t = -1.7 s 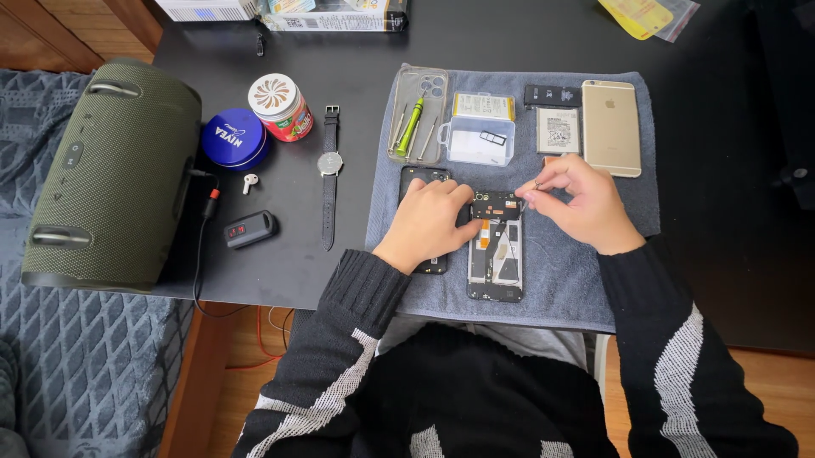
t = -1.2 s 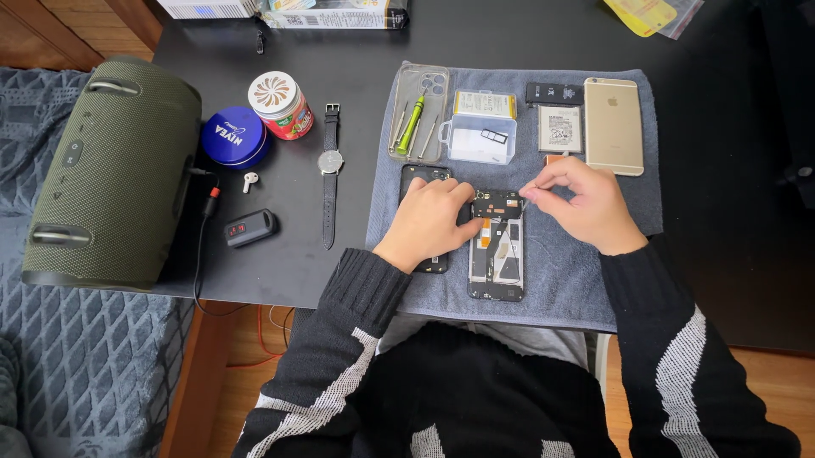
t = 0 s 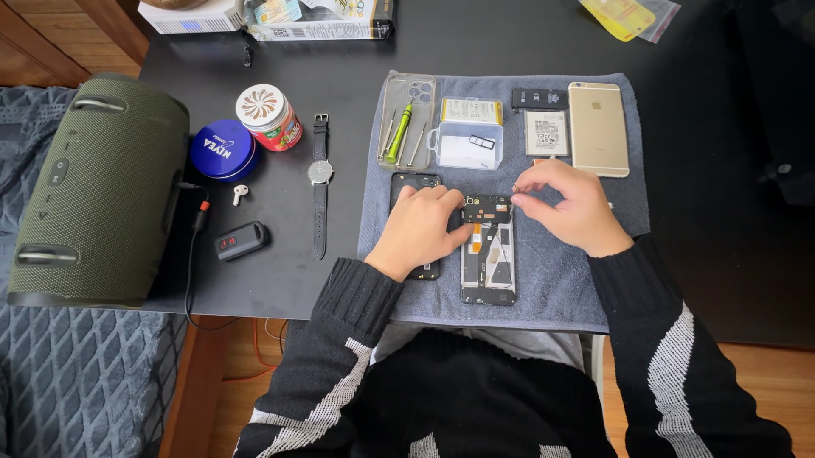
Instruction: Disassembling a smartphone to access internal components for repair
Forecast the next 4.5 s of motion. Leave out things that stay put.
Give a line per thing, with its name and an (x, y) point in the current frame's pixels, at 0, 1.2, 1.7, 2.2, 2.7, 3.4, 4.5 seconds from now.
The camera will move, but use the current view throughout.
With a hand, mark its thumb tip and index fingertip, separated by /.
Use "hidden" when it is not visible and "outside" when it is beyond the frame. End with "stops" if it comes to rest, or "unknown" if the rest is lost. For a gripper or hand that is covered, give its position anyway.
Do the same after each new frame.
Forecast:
right hand: (513, 197)/(514, 186) (514, 199)/(516, 185) (515, 199)/(519, 185) (519, 197)/(522, 179) (519, 194)/(523, 176) (521, 188)/(524, 170) (523, 186)/(530, 172)

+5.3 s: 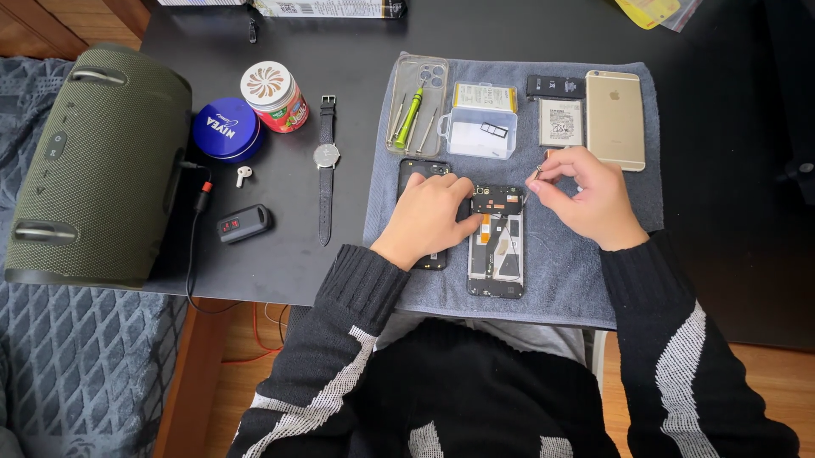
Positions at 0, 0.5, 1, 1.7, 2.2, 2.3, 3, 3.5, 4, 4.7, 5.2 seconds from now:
small silver screwdriver: (534, 177) (532, 180) (530, 183) (528, 185) (533, 175) (533, 175) (537, 175) (535, 179) (542, 174) (548, 170) (552, 167)
right hand: (534, 185)/(545, 169) (531, 188)/(545, 173) (530, 189)/(537, 174) (527, 188)/(532, 172) (534, 179)/(539, 164) (533, 179)/(538, 164) (543, 173)/(548, 154) (540, 174)/(546, 157) (544, 167)/(555, 151) (556, 162)/(558, 142) (558, 159)/(562, 139)

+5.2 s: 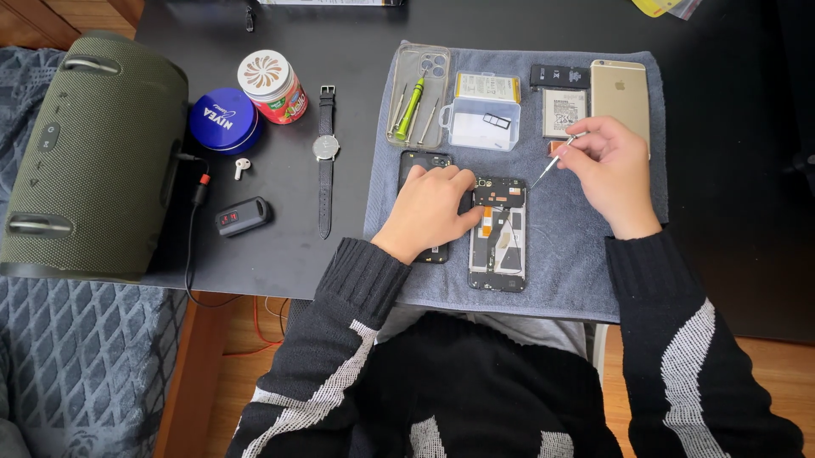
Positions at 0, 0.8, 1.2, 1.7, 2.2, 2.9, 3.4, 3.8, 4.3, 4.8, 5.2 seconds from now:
small silver screwdriver: (555, 159) (555, 158) (554, 160) (555, 161) (559, 157) (553, 161) (554, 160) (553, 162) (555, 165) (571, 177) (567, 176)
right hand: (562, 151)/(566, 130) (562, 147)/(566, 130) (564, 155)/(565, 134) (564, 156)/(563, 135) (572, 150)/(574, 129) (563, 152)/(564, 131) (565, 151)/(567, 132) (564, 152)/(565, 134) (566, 160)/(562, 143) (576, 181)/(576, 177) (578, 179)/(569, 179)

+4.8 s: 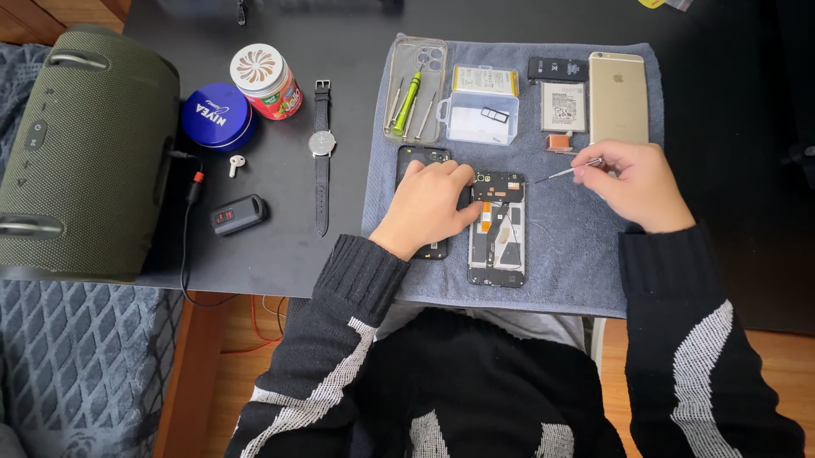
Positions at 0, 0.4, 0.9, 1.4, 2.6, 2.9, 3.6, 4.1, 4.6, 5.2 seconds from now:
small silver screwdriver: (570, 170) (566, 169) (574, 162) (556, 173) (548, 180) stops
left hand: (478, 202)/(459, 191) (478, 201)/(463, 189) (478, 201)/(463, 189) (500, 210)/(492, 183) (470, 198)/(474, 185) stops
right hand: (576, 174)/(576, 170) (577, 172)/(569, 173) (586, 165)/(582, 160) (563, 177)/(559, 174) (552, 186)/(543, 183) (554, 184)/(545, 181) (552, 185)/(542, 182) stops

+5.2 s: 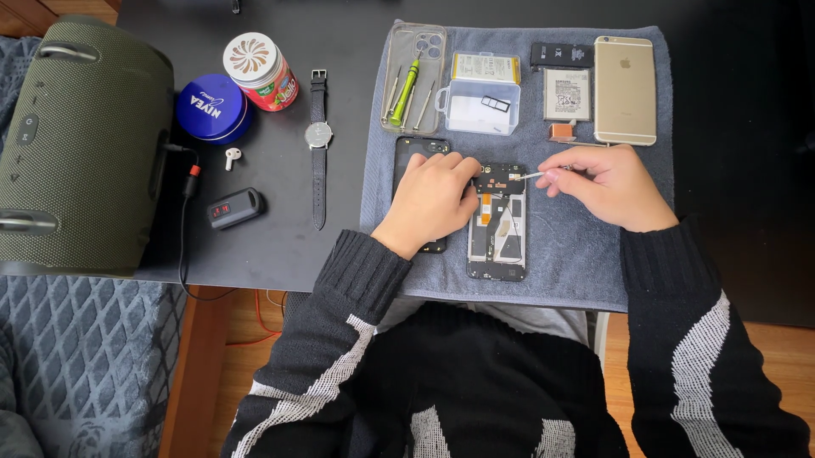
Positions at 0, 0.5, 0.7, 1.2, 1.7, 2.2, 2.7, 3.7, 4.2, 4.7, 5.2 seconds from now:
small silver screwdriver: (545, 172) (543, 174) (539, 177) (551, 159) (563, 153) (537, 165) (535, 167) (519, 163) (513, 164) stops
left hand: (469, 191)/(472, 179) (494, 200)/(492, 176) (496, 194)/(493, 185) (465, 147)/(466, 148) (494, 117)/(492, 101) (483, 197)/(482, 159) stops
right hand: (550, 175)/(537, 175) (552, 178)/(540, 175) (551, 180)/(539, 176) (567, 160)/(560, 152) (566, 158)/(562, 149) (530, 159)/(536, 168) (535, 164)/(537, 167) (513, 156)/(512, 153) (511, 164)/(515, 152) (512, 165)/(513, 154) (512, 164)/(519, 159)

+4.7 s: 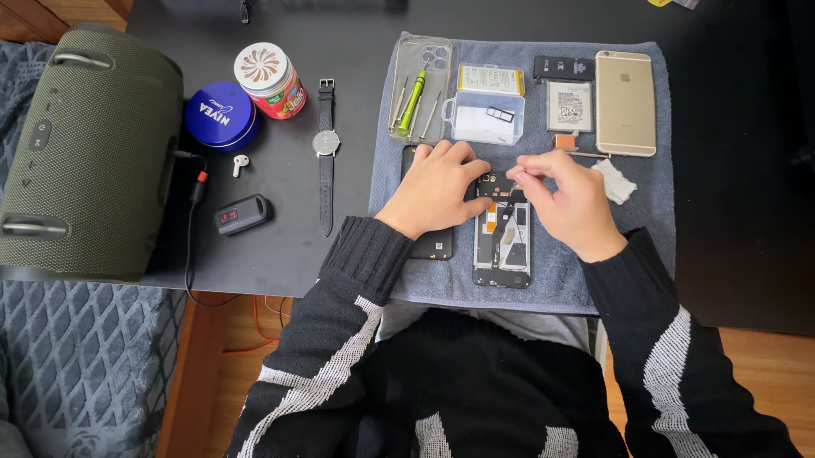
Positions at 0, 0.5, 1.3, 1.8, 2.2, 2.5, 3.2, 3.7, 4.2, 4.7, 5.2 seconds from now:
small silver screwdriver: (517, 176) (517, 177) (515, 178) (517, 178) (516, 178) (518, 176) (518, 176) (518, 176) (522, 172) (522, 170) (532, 164)
right hand: (517, 173)/(519, 163) (518, 172)/(525, 168) (514, 175)/(518, 169) (517, 172)/(522, 168) (517, 172)/(523, 167) (516, 172)/(523, 164) (518, 171)/(522, 166) (519, 171)/(522, 165) (522, 167)/(527, 159) (523, 166)/(526, 157) (528, 167)/(532, 148)

